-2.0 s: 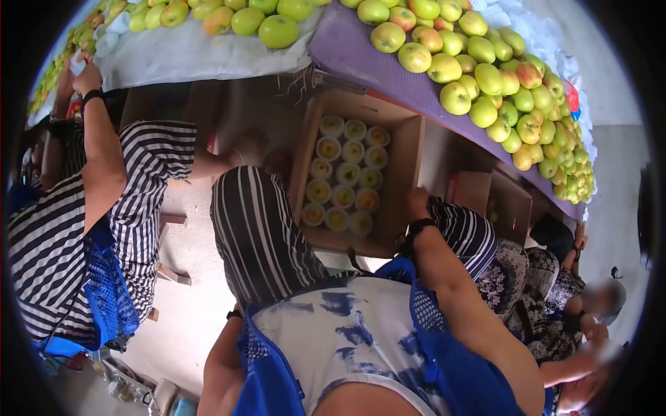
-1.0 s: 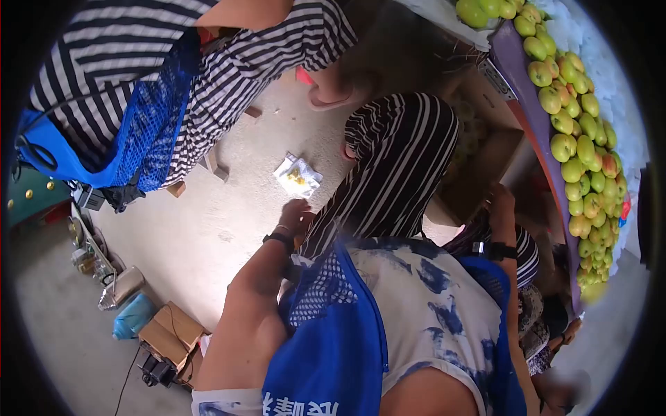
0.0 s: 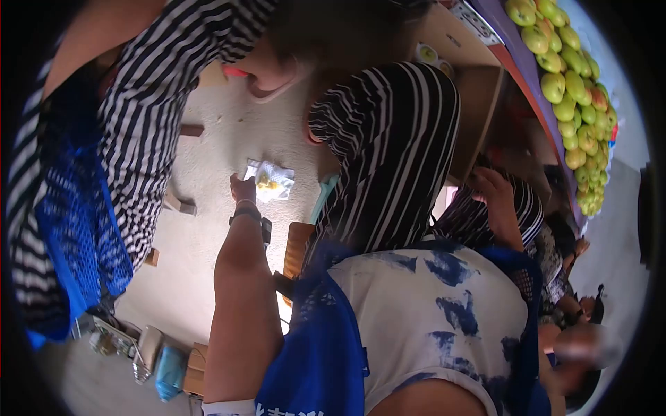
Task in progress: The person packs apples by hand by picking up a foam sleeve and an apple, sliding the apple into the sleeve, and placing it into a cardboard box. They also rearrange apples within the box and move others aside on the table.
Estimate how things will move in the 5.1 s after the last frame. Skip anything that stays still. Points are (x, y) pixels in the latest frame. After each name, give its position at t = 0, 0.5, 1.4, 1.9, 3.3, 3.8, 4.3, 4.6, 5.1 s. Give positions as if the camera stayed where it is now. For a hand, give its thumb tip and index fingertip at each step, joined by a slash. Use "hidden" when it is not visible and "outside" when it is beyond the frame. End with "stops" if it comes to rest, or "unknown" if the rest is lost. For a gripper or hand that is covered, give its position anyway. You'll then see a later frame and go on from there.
crumpled white tissue with yellow scraps: (271, 181) (271, 180) (265, 171) (269, 171) (282, 167) (274, 164) (235, 145) (228, 136) (229, 140)
left hand: (253, 177)/(236, 174) (265, 175)/(243, 171) (247, 160)/(241, 163) (262, 177)/(251, 167) (289, 171)/(267, 170) (274, 162)/(269, 161) (233, 152)/(232, 144) (231, 144)/(221, 152) (231, 150)/(224, 145)
right hand: (482, 177)/(474, 171) (473, 179)/(467, 172) (462, 177)/(459, 173) (454, 183)/(452, 178) (449, 183)/(446, 178) (450, 183)/(447, 178) (449, 182)/(447, 181) (450, 180)/(449, 178) (456, 179)/(455, 176)

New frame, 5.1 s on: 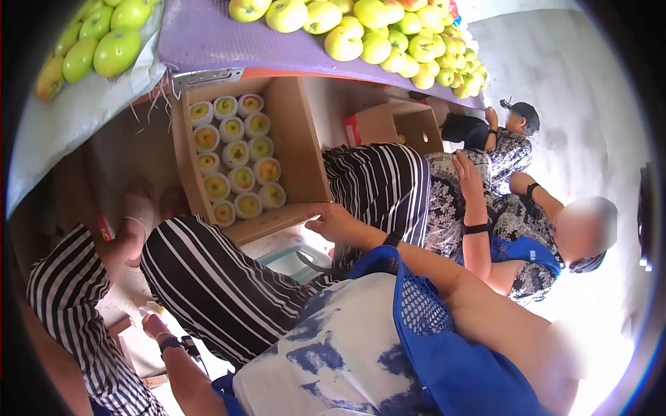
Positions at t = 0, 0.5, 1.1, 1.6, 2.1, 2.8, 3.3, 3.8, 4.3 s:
crumpled white tissue with yellow scraps: (151, 309) hidden hidden hidden hidden hidden hidden hidden (62, 322)
left hand: (158, 314)/(151, 313) (142, 303)/(149, 305) (223, 191)/(241, 163) (277, 96)/(280, 97) (260, 120)/(265, 140) (329, 212)/(358, 194) (196, 80)/(259, 80) outside outside
right hand: (309, 226)/(307, 219) (300, 283)/(297, 280) (281, 285)/(281, 283) (272, 292)/(271, 294) (266, 289)/(263, 286) (335, 226)/(322, 210) (359, 125)/(350, 119) outside outside

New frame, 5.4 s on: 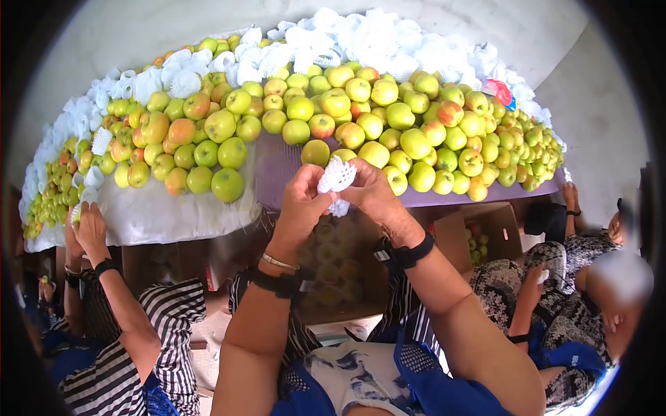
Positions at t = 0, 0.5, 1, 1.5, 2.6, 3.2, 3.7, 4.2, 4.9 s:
white foam net sleeve: (336, 181) (341, 168) (344, 165) (320, 192) (302, 197) (323, 211) (306, 230) (343, 221) (323, 215)
left hand: (334, 195)/(330, 180) (339, 191)/(327, 173) (339, 187)/(325, 187) (303, 175)/(307, 168) (298, 181)/(301, 168) (351, 216)/(343, 232) (253, 180)/(274, 210) (307, 189)/(320, 224) (282, 179)/(310, 166)
right hand: (337, 191)/(341, 175) (348, 166)/(354, 157) (363, 169)/(363, 156) (342, 189)/(336, 172) (309, 228)/(303, 223) (302, 220)/(311, 216) (291, 244)/(296, 241) (309, 231)/(317, 228) (324, 225)/(330, 222)

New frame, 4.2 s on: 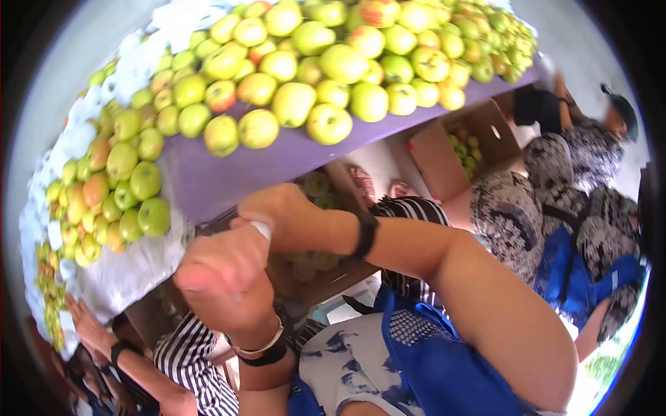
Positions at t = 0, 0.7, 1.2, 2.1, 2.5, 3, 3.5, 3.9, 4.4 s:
white foam net sleeve: (260, 231) (252, 213) (255, 207) (190, 194) (178, 195) (168, 199) (167, 194) (176, 184) (178, 180)
large yellow-green apple: (343, 63) (343, 63) (343, 63) (342, 62) (324, 50) (224, 118) (193, 203) (197, 184) (216, 175)
left hand: (147, 271)/(203, 287) (154, 227)/(189, 178) (227, 218)/(233, 194) (161, 215)/(166, 200) (159, 217)/(159, 206) (161, 205)/(159, 211) (164, 203)/(162, 210) (179, 194)/(173, 191) (191, 199)/(184, 193)
right hand: (240, 244)/(249, 235) (256, 226)/(263, 216) (278, 206)/(286, 197) (332, 76)/(364, 60) (319, 61)/(332, 32) (255, 104)/(216, 102) (207, 231)/(183, 173) (213, 181)/(187, 168) (211, 186)/(204, 162)

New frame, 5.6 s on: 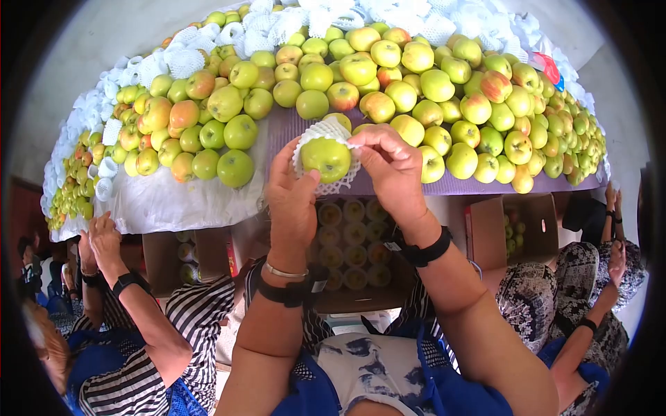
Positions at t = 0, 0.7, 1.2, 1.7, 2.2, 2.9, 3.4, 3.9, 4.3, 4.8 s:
white foam net sleeve: (327, 154) (324, 155) (331, 162) (333, 151) (302, 146) (343, 165) (339, 164) (339, 165) (344, 163) (328, 165)
large yellow-green apple: (326, 159) (327, 161) (335, 173) (335, 159) (305, 157) (333, 171) (331, 173) (332, 171) (337, 170) (328, 168)
left hand: (316, 173)/(303, 138) (303, 165)/(300, 143) (304, 168)/(301, 163) (316, 168)/(309, 146) (285, 163)/(303, 142) (331, 189)/(313, 148) (315, 174)/(314, 146) (319, 169)/(320, 145) (324, 169)/(324, 147) (319, 166)/(315, 144)
right hand: (356, 150)/(353, 143) (331, 182)/(347, 138) (335, 185)/(342, 145) (332, 177)/(345, 134) (320, 201)/(319, 185) (378, 146)/(376, 139) (355, 144)/(354, 132) (352, 145)/(350, 138) (354, 145)/(352, 135) (342, 166)/(333, 148)

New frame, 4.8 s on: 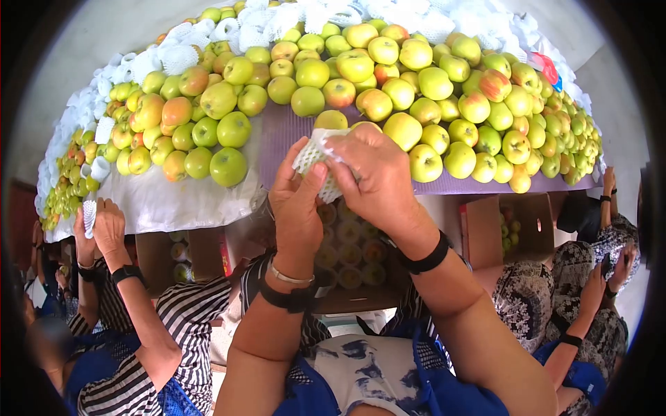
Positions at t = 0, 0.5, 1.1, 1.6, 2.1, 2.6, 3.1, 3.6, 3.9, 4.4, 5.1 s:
white foam net sleeve: (324, 163) (310, 146) (306, 145) (335, 169) (342, 165) (321, 170) (324, 196) (359, 336) (361, 342) (356, 331) (340, 310)
large yellow-green apple: (324, 166) (310, 144) (306, 143) (342, 168) (345, 165) (320, 169) (320, 194) (359, 336) (361, 342) (356, 331) (340, 310)
left hand: (315, 164)/(310, 142) (278, 168)/(303, 138) (269, 164)/(297, 129) (308, 169)/(320, 139) (302, 162)/(333, 137) (292, 165)/(324, 148) (304, 177)/(346, 171) (372, 343)/(367, 314) (374, 351)/(371, 332) (366, 339)/(365, 318) (338, 305)/(356, 300)
right hand: (339, 164)/(329, 146) (320, 188)/(310, 176) (321, 184)/(335, 179) (355, 148)/(351, 138) (373, 126)/(359, 136) (361, 140)/(351, 152) (440, 196)/(446, 193) (395, 307)/(387, 322) (382, 308)/(378, 320) (375, 303)/(372, 315) (367, 309)/(368, 306)

